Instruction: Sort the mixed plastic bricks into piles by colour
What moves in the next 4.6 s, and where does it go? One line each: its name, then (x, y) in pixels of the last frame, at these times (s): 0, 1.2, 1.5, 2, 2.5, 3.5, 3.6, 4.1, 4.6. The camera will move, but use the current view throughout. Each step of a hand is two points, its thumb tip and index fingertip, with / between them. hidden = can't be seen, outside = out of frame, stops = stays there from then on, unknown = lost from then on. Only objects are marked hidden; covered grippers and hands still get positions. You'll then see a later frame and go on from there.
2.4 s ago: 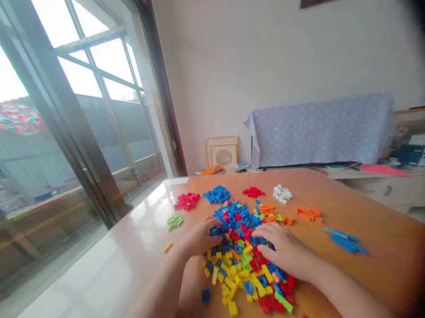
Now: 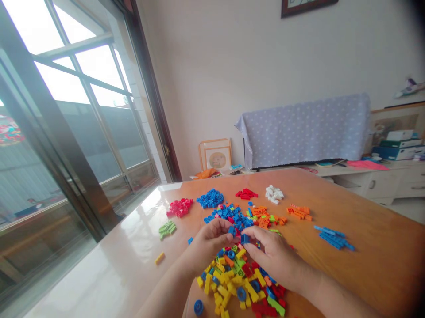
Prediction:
small blue brick: (232, 231) (202, 199) (205, 197) hidden hidden hidden hidden hidden hidden
small blue brick: hidden hidden hidden (252, 222) (250, 227) (204, 210) (203, 209) hidden hidden
left hand: (236, 237)/(234, 232) (209, 202)/(204, 201) (210, 200)/(207, 198) (252, 222)/(247, 218) (257, 236)/(250, 226) (203, 213)/(200, 207) (203, 213)/(202, 209) (209, 212)/(208, 209) (195, 219)/(197, 217)
right hand: (250, 245)/(243, 241) (259, 235)/(251, 228) (260, 234)/(251, 228) (259, 234)/(252, 229) (259, 235)/(253, 232) (258, 230)/(253, 231) (258, 229)/(253, 232) (259, 227)/(254, 230) (264, 226)/(258, 226)

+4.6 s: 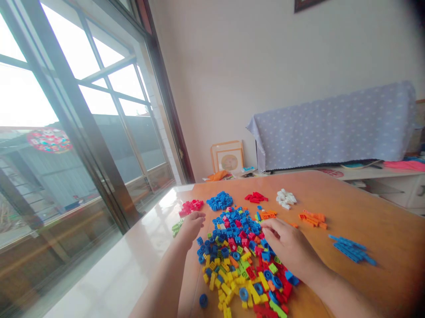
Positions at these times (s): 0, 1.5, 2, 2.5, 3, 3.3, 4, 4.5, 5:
orange brick: hidden hidden hidden hidden hidden (277, 223) (276, 228) (283, 222) (303, 215)
left hand: (203, 220)/(205, 217) (230, 244)/(237, 241) (231, 243)/(235, 243) (228, 237)/(231, 239) (227, 235)/(230, 237) stops
right hand: (268, 230)/(262, 230) (265, 242)/(256, 236) (283, 226)/(276, 223) (280, 232)/(268, 220) (280, 228)/(271, 214) (283, 225)/(276, 220) (282, 233)/(278, 230) (285, 225)/(285, 226) (309, 217)/(305, 214)

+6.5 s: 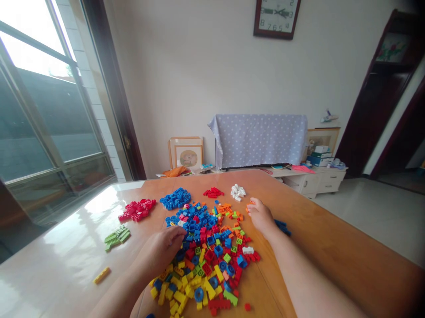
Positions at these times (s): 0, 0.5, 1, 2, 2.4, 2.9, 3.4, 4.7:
left hand: (182, 236)/(186, 237) (183, 234)/(186, 236) (180, 235)/(183, 235) (180, 237)/(183, 239) (180, 236)/(181, 241) (178, 237)/(180, 241) (180, 245)/(184, 239) (183, 250)/(183, 252)
right hand: (252, 208)/(250, 198) (268, 200)/(266, 194) (272, 194)/(270, 189) (285, 223)/(285, 225) (270, 225)/(269, 216) (272, 222)/(271, 212) (252, 229)/(246, 223) (214, 238)/(211, 237)

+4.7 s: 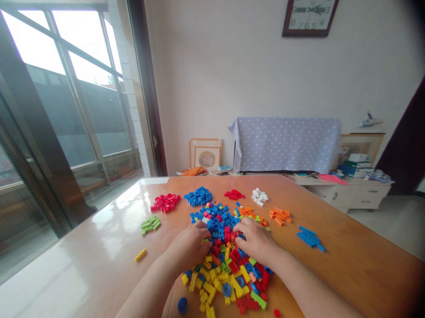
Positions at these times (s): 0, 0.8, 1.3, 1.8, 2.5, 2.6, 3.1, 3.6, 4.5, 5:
small red brick: hidden (238, 233) (234, 239) (227, 235) (190, 221) (184, 224) (180, 226) (178, 217) (174, 202) hidden
left hand: (212, 243)/(211, 245) (213, 238)/(217, 233) (231, 248)/(232, 239) (228, 241)/(227, 234) (188, 226)/(190, 223) (183, 227)/(185, 225) (176, 232)/(179, 229) unknown
right hand: (240, 238)/(236, 236) (240, 237)/(239, 234) (237, 244)/(234, 239) (235, 247)/(230, 237) (236, 243)/(231, 245) (237, 242)/(231, 244) (237, 242)/(231, 245) (238, 241)/(233, 244) (237, 240)/(234, 245) (236, 243)/(232, 248)

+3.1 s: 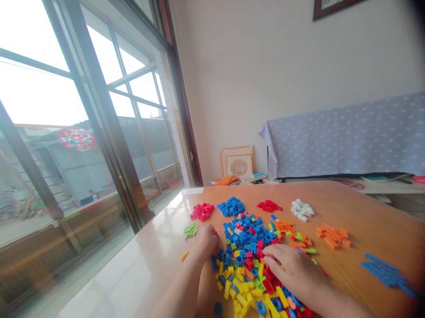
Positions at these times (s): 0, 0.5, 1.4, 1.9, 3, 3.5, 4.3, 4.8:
small red brick: (215, 233) (213, 224) (209, 211) hidden hidden hidden hidden hidden

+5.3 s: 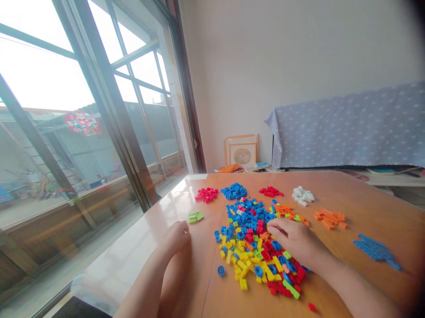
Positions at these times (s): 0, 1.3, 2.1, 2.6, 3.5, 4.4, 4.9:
small red brick: hidden hidden hidden hidden (276, 220) (264, 223) (233, 203)
left hand: (186, 235)/(188, 233) (260, 223)/(257, 217) (229, 203)/(229, 202) (253, 225)/(247, 212) (243, 210)/(242, 210) (265, 229)/(267, 221) (234, 206)/(235, 206)
right hand: (272, 229)/(270, 233) (274, 230)/(270, 232) (269, 240)/(267, 240) (272, 236)/(271, 237) (278, 221)/(279, 228) (270, 219)/(270, 227) (271, 220)/(271, 228)

